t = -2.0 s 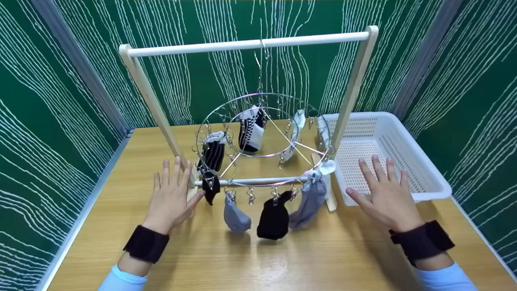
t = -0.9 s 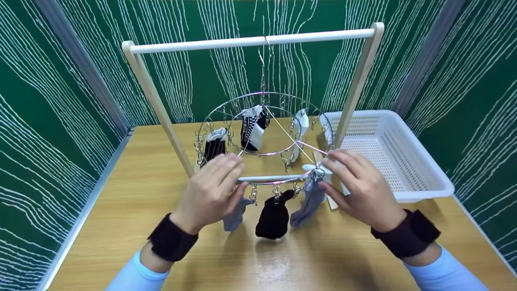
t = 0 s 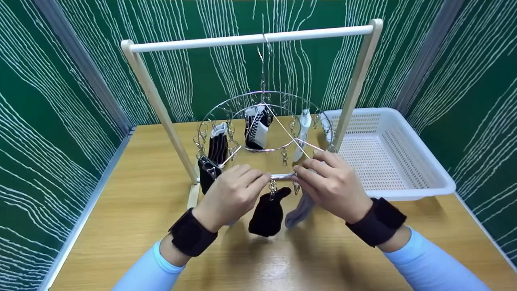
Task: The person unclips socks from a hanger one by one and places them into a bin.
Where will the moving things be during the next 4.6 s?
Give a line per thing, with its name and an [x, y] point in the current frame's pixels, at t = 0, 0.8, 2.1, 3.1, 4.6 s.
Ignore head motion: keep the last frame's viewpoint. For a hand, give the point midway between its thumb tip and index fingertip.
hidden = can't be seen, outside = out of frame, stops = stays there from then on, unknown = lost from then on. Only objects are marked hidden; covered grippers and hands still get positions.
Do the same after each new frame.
black sock: [267, 214] [267, 214] [267, 214] [271, 212] [297, 219]
left hand: [277, 176] [284, 183] [287, 186] [288, 183] [284, 182]
right hand: [303, 171] [305, 163] [312, 187] [284, 205] [308, 220]

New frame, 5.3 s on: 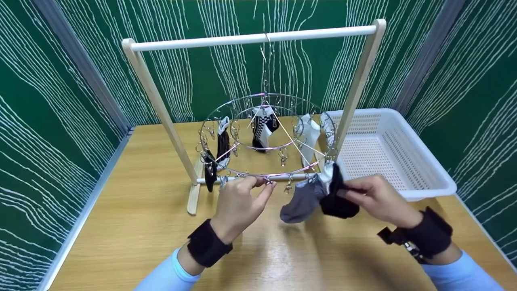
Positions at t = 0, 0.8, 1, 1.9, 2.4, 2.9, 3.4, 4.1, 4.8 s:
black sock: [337, 197] [372, 155] [373, 153] [358, 156] [363, 180] [367, 183] stops
right hand: [348, 192] [382, 147] [382, 145] [376, 155] [367, 172] [366, 168] [370, 149] [368, 136] [337, 149]

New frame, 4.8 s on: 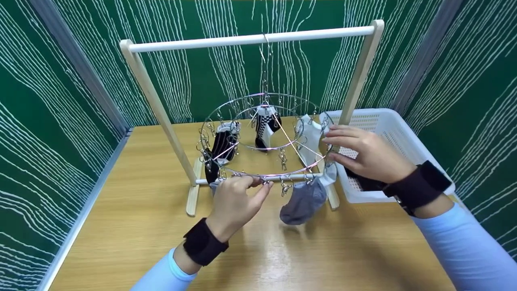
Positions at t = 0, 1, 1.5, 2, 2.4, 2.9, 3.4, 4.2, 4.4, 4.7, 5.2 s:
left hand: [276, 183] [274, 175] [267, 172] [255, 167] [246, 160] [256, 170] [274, 182] [278, 183] stops
right hand: [335, 148] [334, 153] [331, 155] [324, 160] [314, 165] [309, 166] [308, 167] [307, 166] [308, 167] [311, 167] [316, 179]

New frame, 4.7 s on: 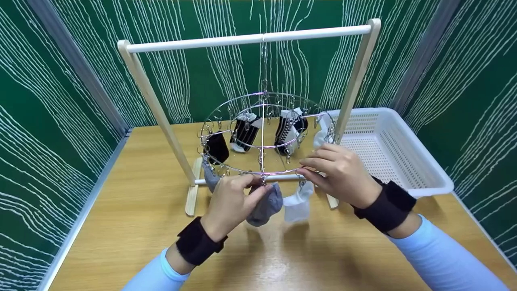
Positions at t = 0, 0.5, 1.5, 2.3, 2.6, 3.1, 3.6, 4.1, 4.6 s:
gray sock: [267, 205] [267, 205] [267, 205] [269, 206] [270, 208] [273, 215] [278, 218] [295, 204] [326, 182]
right hand: [309, 166] [315, 178] [289, 207] [284, 201] [285, 204] [289, 215] [298, 218] [316, 203] [348, 178]

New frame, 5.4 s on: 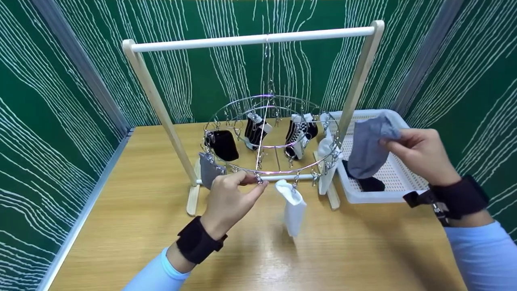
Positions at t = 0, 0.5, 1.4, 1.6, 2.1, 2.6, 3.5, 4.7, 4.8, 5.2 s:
gray sock: [369, 146] [381, 138] [365, 147] [354, 156] [363, 179] stops
left hand: [272, 181] [273, 181] [273, 181] [272, 181] [271, 180] [270, 180] [267, 180] [262, 166] [260, 166] [252, 164]
right hand: [392, 142] [403, 135] [384, 147] [369, 155] [363, 173] [363, 156] [353, 140] [343, 149] [342, 149] [334, 153]

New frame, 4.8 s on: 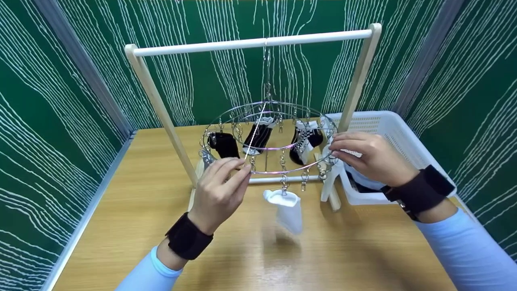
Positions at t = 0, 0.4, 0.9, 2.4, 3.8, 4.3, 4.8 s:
white sock: [287, 210] [287, 210] [287, 210] [287, 210] [274, 204] [275, 205] [275, 209]
left hand: [261, 167] [252, 165] [275, 183] [282, 181] [281, 181] [277, 183] [276, 182]
right hand: [342, 151] [334, 155] [332, 157] [332, 184] [282, 198] [285, 200] [294, 207]

